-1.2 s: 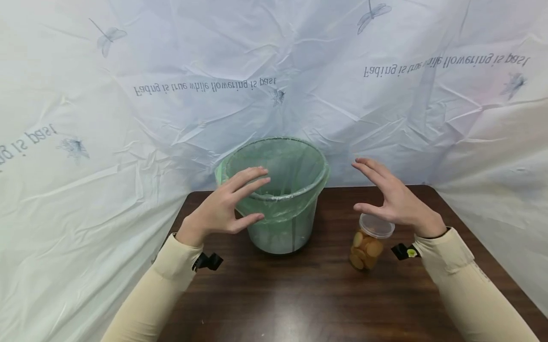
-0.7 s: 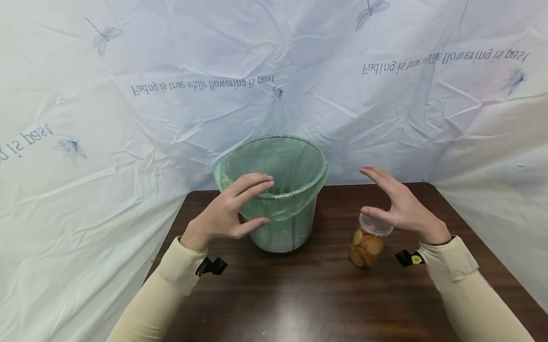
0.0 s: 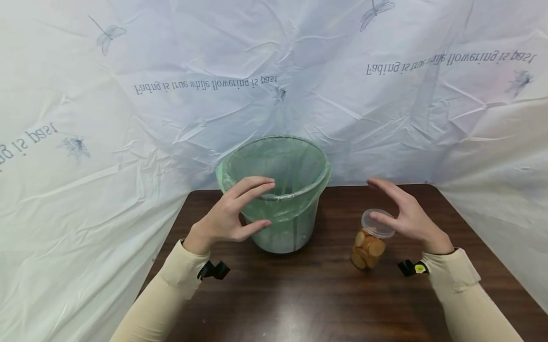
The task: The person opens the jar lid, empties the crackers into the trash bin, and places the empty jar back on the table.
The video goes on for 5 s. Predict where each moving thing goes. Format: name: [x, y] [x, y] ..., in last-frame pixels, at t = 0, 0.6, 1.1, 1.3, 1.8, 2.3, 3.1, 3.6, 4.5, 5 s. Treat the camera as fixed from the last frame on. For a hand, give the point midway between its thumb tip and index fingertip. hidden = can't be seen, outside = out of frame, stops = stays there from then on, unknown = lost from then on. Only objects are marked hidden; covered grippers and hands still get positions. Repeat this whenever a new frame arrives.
clear plastic cracker jar: [369, 246] [369, 246] [369, 246] [369, 246] [369, 246] [369, 245] [369, 245] [366, 247] [361, 249] [358, 251]
clear round jar lid: [378, 222] [378, 222] [378, 222] [378, 222] [378, 222] [379, 222] [379, 222] [376, 223] [369, 227] [365, 229]
left hand: [275, 206] [279, 211] [281, 216] [282, 221] [284, 228] [288, 235] [294, 244] [296, 246] [303, 251] [306, 249]
right hand: [374, 198] [380, 210] [382, 219] [380, 222] [380, 226] [380, 230] [379, 237] [376, 239] [370, 242] [365, 245]

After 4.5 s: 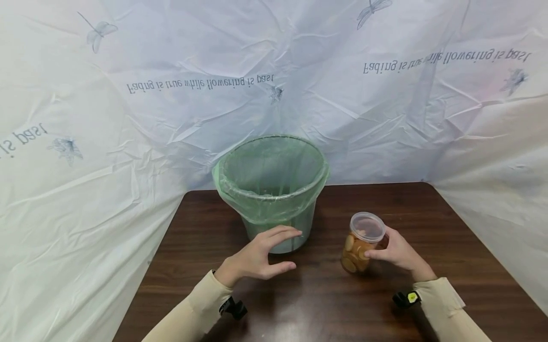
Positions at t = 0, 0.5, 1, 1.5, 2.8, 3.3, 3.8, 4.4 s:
clear plastic cracker jar: [360, 249] [356, 251] [353, 253] [353, 254] [349, 256] stops
clear round jar lid: [367, 226] [363, 228] [360, 230] [360, 231] [354, 233] stops
left hand: [301, 252] [304, 250] [306, 249] [310, 248] [319, 245] [323, 244] [329, 244] [334, 243]
right hand: [368, 242] [363, 244] [359, 247] [358, 249] [352, 251] stops

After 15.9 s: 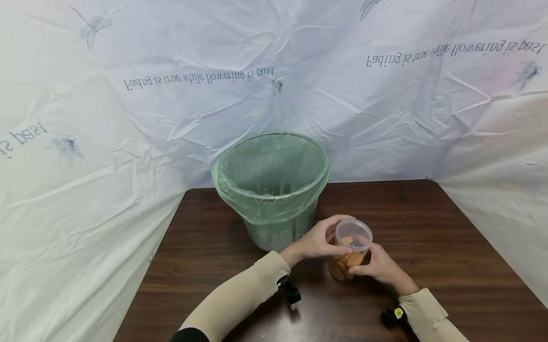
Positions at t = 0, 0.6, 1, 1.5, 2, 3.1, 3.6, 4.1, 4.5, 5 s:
clear round jar lid: [354, 234] [346, 228] [345, 227] [349, 230] stops

